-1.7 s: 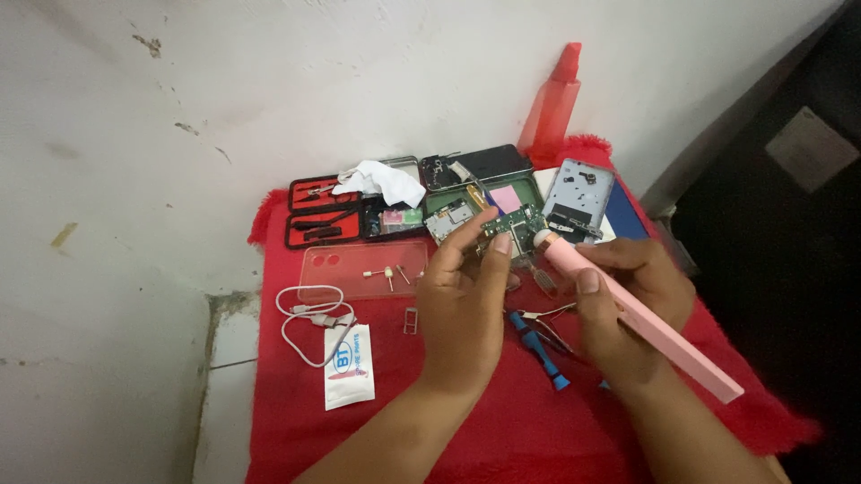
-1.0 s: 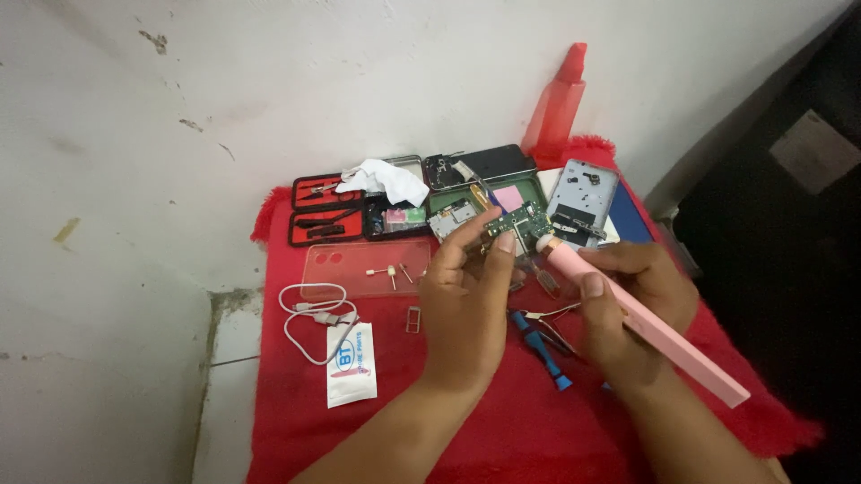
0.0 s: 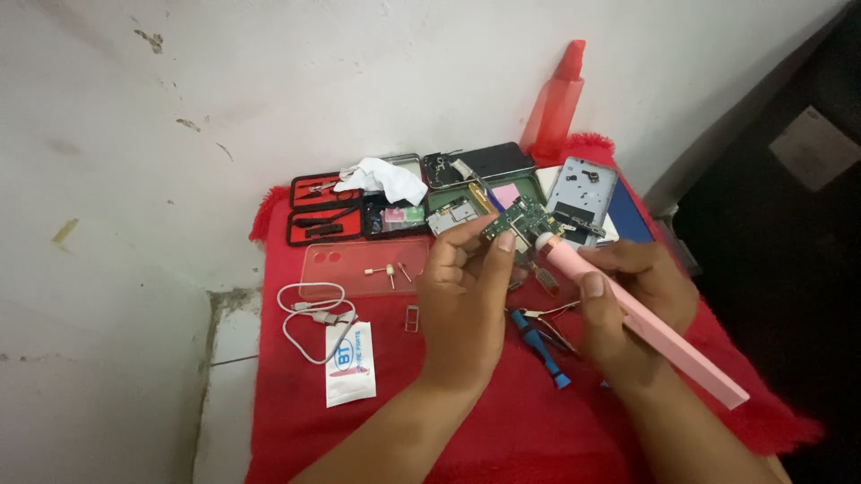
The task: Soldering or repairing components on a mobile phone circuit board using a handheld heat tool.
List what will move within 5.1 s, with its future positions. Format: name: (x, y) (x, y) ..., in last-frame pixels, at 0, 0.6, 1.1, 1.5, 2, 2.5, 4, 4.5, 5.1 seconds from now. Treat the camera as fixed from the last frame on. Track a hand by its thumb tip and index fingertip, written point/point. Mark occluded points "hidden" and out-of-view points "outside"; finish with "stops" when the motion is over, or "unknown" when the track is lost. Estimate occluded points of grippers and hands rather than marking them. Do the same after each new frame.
green phone circuit board: (519, 226) (521, 227) (517, 230) (529, 243) (510, 244) (514, 244) (533, 266) stops
pink pen-shaped handheld tool: (642, 320) (639, 318) (652, 298) (629, 295) (605, 339) (643, 312) (679, 283) (687, 283) (689, 285)
left hand: (506, 242)/(496, 223) (504, 241)/(493, 222) (503, 240)/(493, 228) (530, 259)/(503, 224) (517, 266)/(499, 243) (526, 282)/(490, 212) (538, 298)/(518, 229) stops
right hand: (595, 267)/(594, 250) (591, 268)/(593, 253) (594, 252)/(611, 249) (590, 266)/(607, 245) (564, 311)/(576, 281) (579, 296)/(583, 263) (620, 271)/(603, 256) stops

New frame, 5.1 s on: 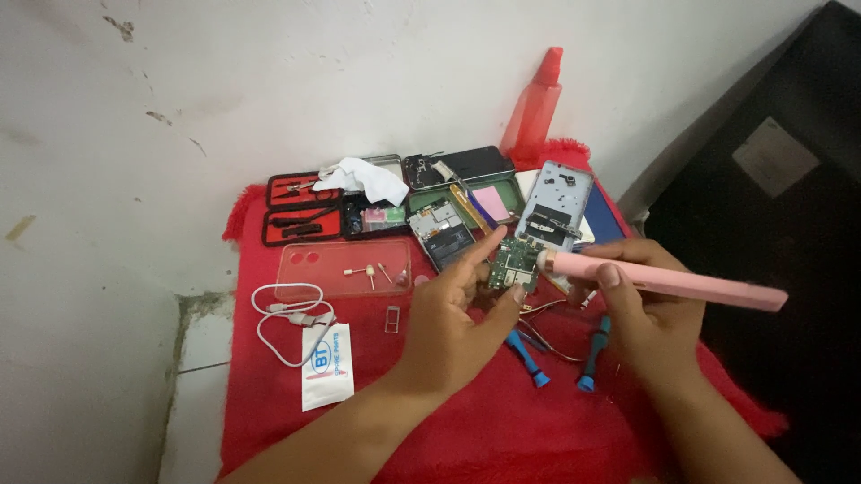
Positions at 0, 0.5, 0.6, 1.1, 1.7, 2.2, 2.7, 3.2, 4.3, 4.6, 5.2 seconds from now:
pink pen-shaped handheld tool: (662, 280) (644, 301) (639, 302) stops
right hand: (597, 265)/(586, 253) (580, 278)/(587, 262) (577, 279)/(586, 263) (577, 278)/(584, 262) (573, 281)/(580, 266) (573, 282)/(579, 268) (571, 284)/(577, 268) (572, 282)/(579, 267) stops

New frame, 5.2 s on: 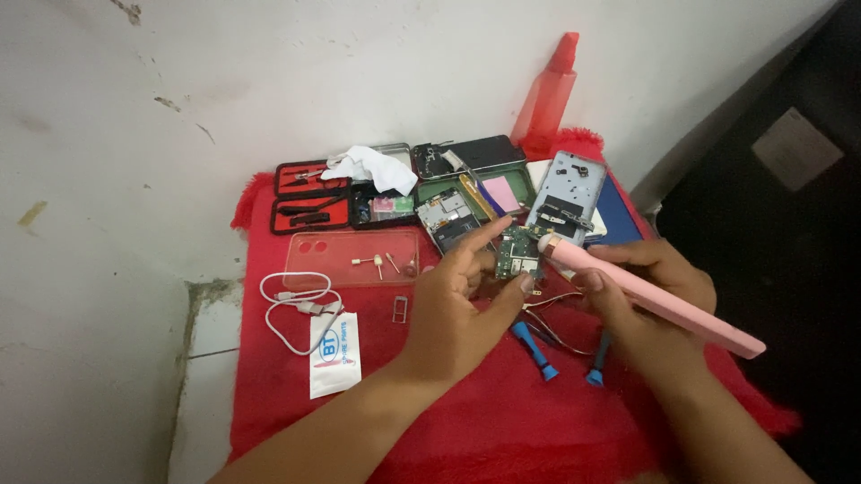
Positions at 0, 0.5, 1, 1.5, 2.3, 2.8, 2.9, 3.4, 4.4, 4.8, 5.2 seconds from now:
green phone circuit board: (521, 253) (519, 252) (521, 253) (522, 252) (522, 250) (518, 237) (518, 236) (513, 236) stops
pink pen-shaped handheld tool: (651, 297) (650, 293) (656, 300) (657, 302) (665, 299) (617, 332) (619, 331) (608, 327) (610, 320) stops
left hand: (527, 283)/(507, 215) (527, 282)/(508, 216) (527, 282)/(506, 214) (528, 280)/(506, 214) (528, 281)/(504, 214) (530, 284)/(498, 213) (531, 285)/(498, 213) (526, 283)/(496, 214) stops
right hand: (588, 271)/(596, 250) (588, 267)/(597, 252) (591, 270)/(599, 253) (588, 274)/(596, 262) (596, 272)/(604, 264) (557, 296)/(587, 279) (560, 296)/(589, 278) (549, 302)/(576, 275) (550, 296)/(574, 271) (546, 303)/(569, 268) (564, 293)/(571, 268)

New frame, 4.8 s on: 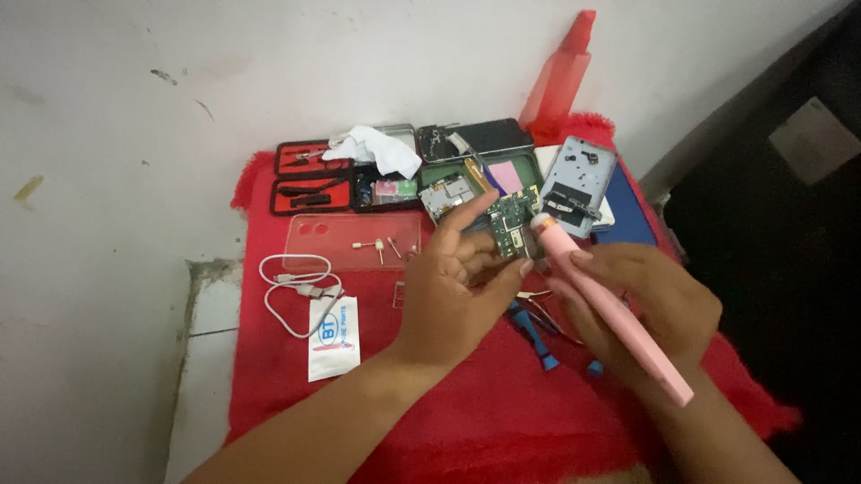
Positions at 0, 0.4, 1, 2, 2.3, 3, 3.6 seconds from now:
right hand: (549, 297)/(574, 262) (568, 287)/(577, 261) (564, 288)/(581, 264) (571, 281)/(590, 252) stops

